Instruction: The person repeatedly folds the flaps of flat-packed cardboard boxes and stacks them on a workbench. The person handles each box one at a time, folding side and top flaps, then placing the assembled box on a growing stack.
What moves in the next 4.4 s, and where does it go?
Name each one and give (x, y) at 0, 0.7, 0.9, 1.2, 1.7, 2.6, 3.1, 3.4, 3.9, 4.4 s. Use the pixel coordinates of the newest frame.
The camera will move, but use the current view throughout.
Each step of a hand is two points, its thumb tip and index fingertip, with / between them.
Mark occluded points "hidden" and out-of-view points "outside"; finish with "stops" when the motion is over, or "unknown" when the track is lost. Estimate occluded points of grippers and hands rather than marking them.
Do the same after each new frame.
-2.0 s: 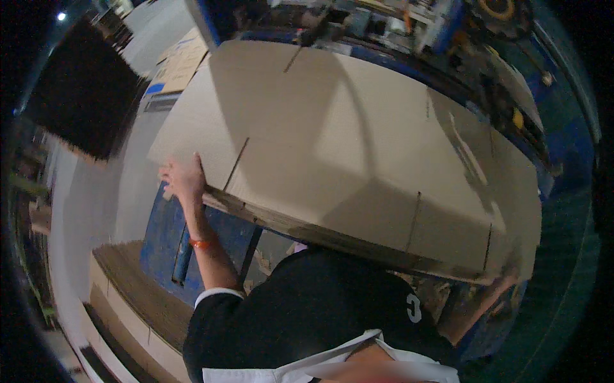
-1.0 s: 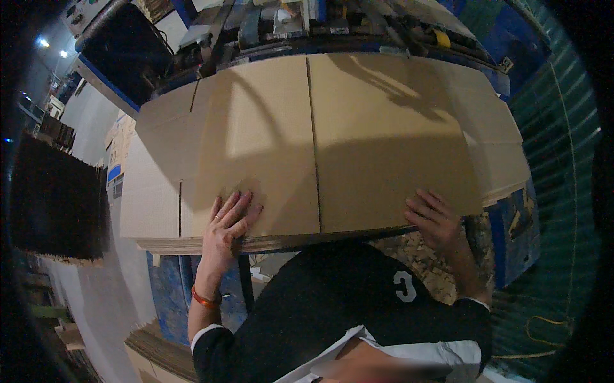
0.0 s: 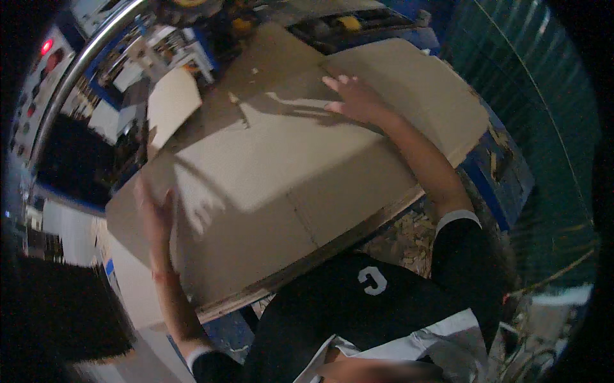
slotted cardboard box blank: (283, 172) (278, 172) (264, 162) (284, 196) (269, 186) (234, 66) hidden hidden hidden hidden
slotted cardboard box blank: hidden hidden hidden hidden (138, 262) (138, 262) (274, 172) (282, 181) (275, 186) (247, 134)
left hand: (168, 193)/(144, 176) (119, 303)/(113, 316) (118, 310)/(115, 307) (164, 320)/(155, 312) (224, 286)/(225, 263) (140, 241)/(117, 243) (129, 333)/(126, 330) (135, 311)/(135, 302) (220, 290)/(221, 269) (199, 222)/(181, 196)
right hand: (330, 109)/(332, 84) (463, 110)/(478, 106) (478, 97)/(482, 88) (481, 185)/(496, 169) (373, 225)/(354, 217) (395, 111)/(409, 88) (472, 117)/(482, 112) (503, 118)/(516, 107) (368, 230)/(353, 224) (323, 166)/(306, 134)

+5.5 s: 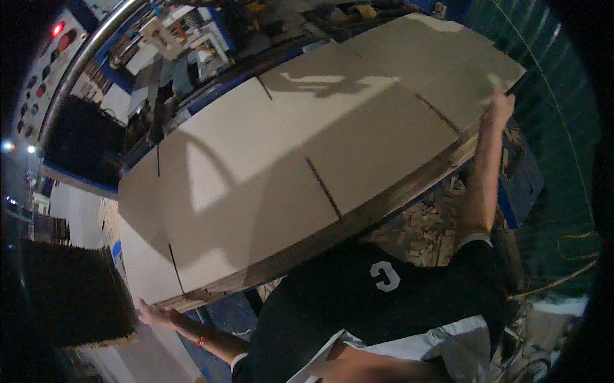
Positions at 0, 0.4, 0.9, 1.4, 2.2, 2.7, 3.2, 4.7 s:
slotted cardboard box blank: (293, 148) (295, 174) (277, 162) (256, 94) (184, 64) hidden hidden hidden
slotted cardboard box blank: hidden hidden (145, 242) (145, 242) (297, 151) (295, 163) (286, 163) hidden
slotted cardboard box blank: hidden hidden hidden hidden hidden hidden (151, 239) (294, 156)
left hand: (137, 300)/(139, 301) (156, 294)/(151, 289) (225, 265)/(232, 240) (203, 170)/(192, 144) (141, 290)/(136, 300) (160, 297)/(151, 290) (231, 267)/(234, 243) (136, 313)/(134, 305)
right hand: (489, 85)/(495, 83) (472, 167)/(483, 150) (386, 210)/(371, 197) (331, 117)/(322, 88) (480, 117)/(487, 112) (489, 162)/(491, 144) (382, 218)/(363, 199) (491, 104)/(495, 99)

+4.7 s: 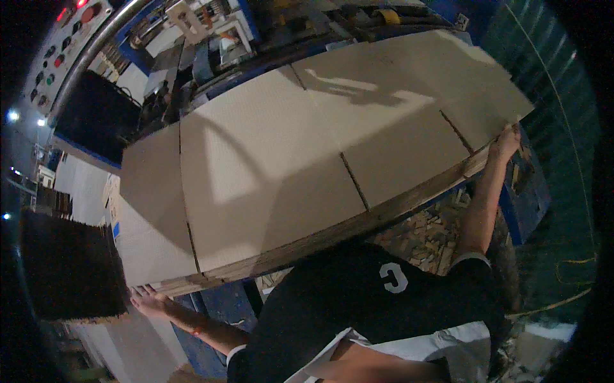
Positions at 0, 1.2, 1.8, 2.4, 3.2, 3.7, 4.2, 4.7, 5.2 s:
slotted cardboard box blank: (312, 148) (285, 114) (260, 42) hidden hidden hidden hidden hidden hidden
slotted cardboard box blank: hidden (307, 203) (307, 203) (295, 154) (300, 158) (289, 125) (272, 78) (268, 50) hidden
slotted cardboard box blank: hidden hidden hidden hidden (155, 218) (155, 218) (155, 218) (155, 218) (302, 146)
left hand: (132, 292)/(131, 284) (227, 196)/(218, 169) (146, 229)/(121, 236) (143, 284)/(139, 286) (236, 256)/(244, 237) (217, 223)/(216, 196) (192, 138)/(189, 114) (175, 178)/(156, 165) (148, 259)/(136, 271)
right hand: (505, 120)/(509, 114) (376, 153)/(363, 125) (452, 106)/(464, 93) (514, 111)/(511, 104) (416, 201)/(404, 199) (398, 165)/(384, 134) (352, 90)/(351, 69) (381, 92)/(387, 74) (499, 121)/(504, 122)

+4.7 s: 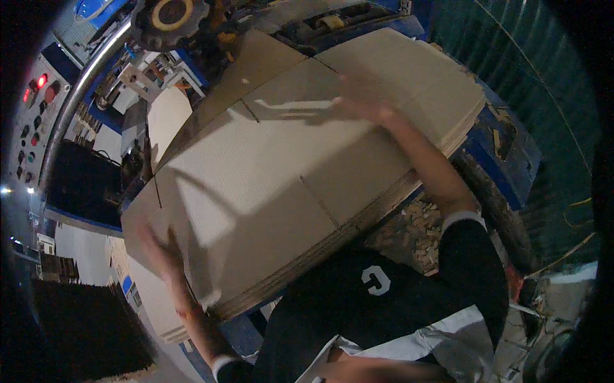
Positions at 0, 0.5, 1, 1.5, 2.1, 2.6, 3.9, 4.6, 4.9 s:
slotted cardboard box blank: (283, 163) (277, 177) (264, 187) (272, 191) (232, 129) (203, 82) hidden hidden hidden
slotted cardboard box blank: hidden hidden hidden (154, 274) (154, 274) (154, 274) (276, 187) (281, 182) (284, 180)
left hand: (165, 232)/(144, 223) (158, 310)/(150, 323) (153, 317)/(150, 311) (241, 289)/(242, 267) (192, 203)/(179, 181) (158, 284)/(137, 299) (244, 285)/(245, 262) (256, 309)/(251, 303) (255, 265)/(248, 251)
right hand: (338, 102)/(340, 83) (466, 95)/(471, 94) (489, 86)/(488, 73) (372, 227)/(358, 223) (315, 137)/(305, 109) (438, 93)/(452, 82) (383, 216)/(368, 211) (340, 173)/(327, 156) (362, 82)/(361, 77)

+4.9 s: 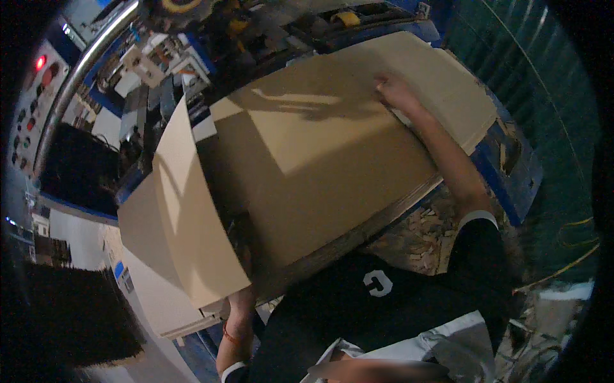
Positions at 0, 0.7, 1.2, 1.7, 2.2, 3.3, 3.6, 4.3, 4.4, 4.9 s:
slotted cardboard box blank: (288, 177) (279, 162) (281, 173) (269, 178) (247, 143) hidden hidden hidden hidden hidden
slotted cardboard box blank: (149, 249) (149, 249) (149, 249) (149, 249) (149, 249) (231, 225) (235, 209) (271, 198) (270, 198) (234, 134)
left hand: (253, 263)/(246, 249) (245, 195)/(252, 198) (260, 268)/(253, 252) (236, 276)/(233, 250) (210, 233)/(206, 204) (164, 308)/(156, 317) (145, 319)/(143, 317) (242, 288)/(245, 267) (242, 287)/(246, 263) (203, 216)/(190, 189)
right hand: (375, 84)/(375, 78) (341, 87)/(338, 98) (362, 84)/(361, 81) (404, 201)/(390, 154) (373, 153)/(362, 117) (456, 123)/(466, 117) (484, 100)/(479, 94) (408, 208)/(393, 204) (403, 209)/(389, 203) (355, 135)/(345, 112)

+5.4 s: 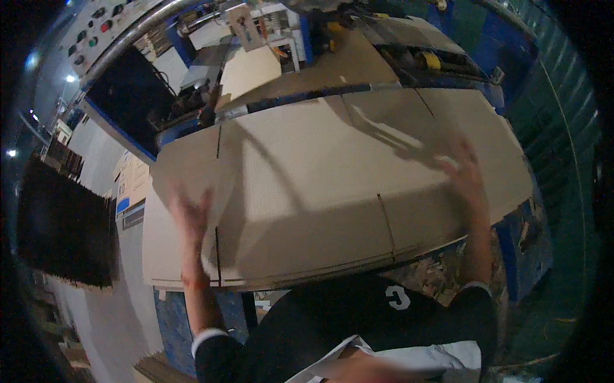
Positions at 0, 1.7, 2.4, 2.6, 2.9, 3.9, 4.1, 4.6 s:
slotted cardboard box blank: (331, 182) (330, 187) (317, 110) (311, 91) (289, 75) hidden hidden hidden
slotted cardboard box blank: hidden (324, 201) (324, 201) (324, 201) (324, 201) (320, 181) (319, 203) (325, 192)
left hand: (206, 194)/(178, 177) (257, 262)/(273, 238) (246, 145)/(251, 122) (244, 138)/(230, 114) (174, 221)/(143, 222) (135, 244)/(135, 242) (148, 254)/(140, 245) (261, 267)/(274, 243)
right hand: (447, 167)/(455, 143) (426, 244)/(417, 234) (402, 133)/(400, 117) (391, 130)/(395, 117) (476, 172)/(489, 157) (526, 170)/(527, 163) (524, 200)/(534, 184) (421, 252)/(407, 244)

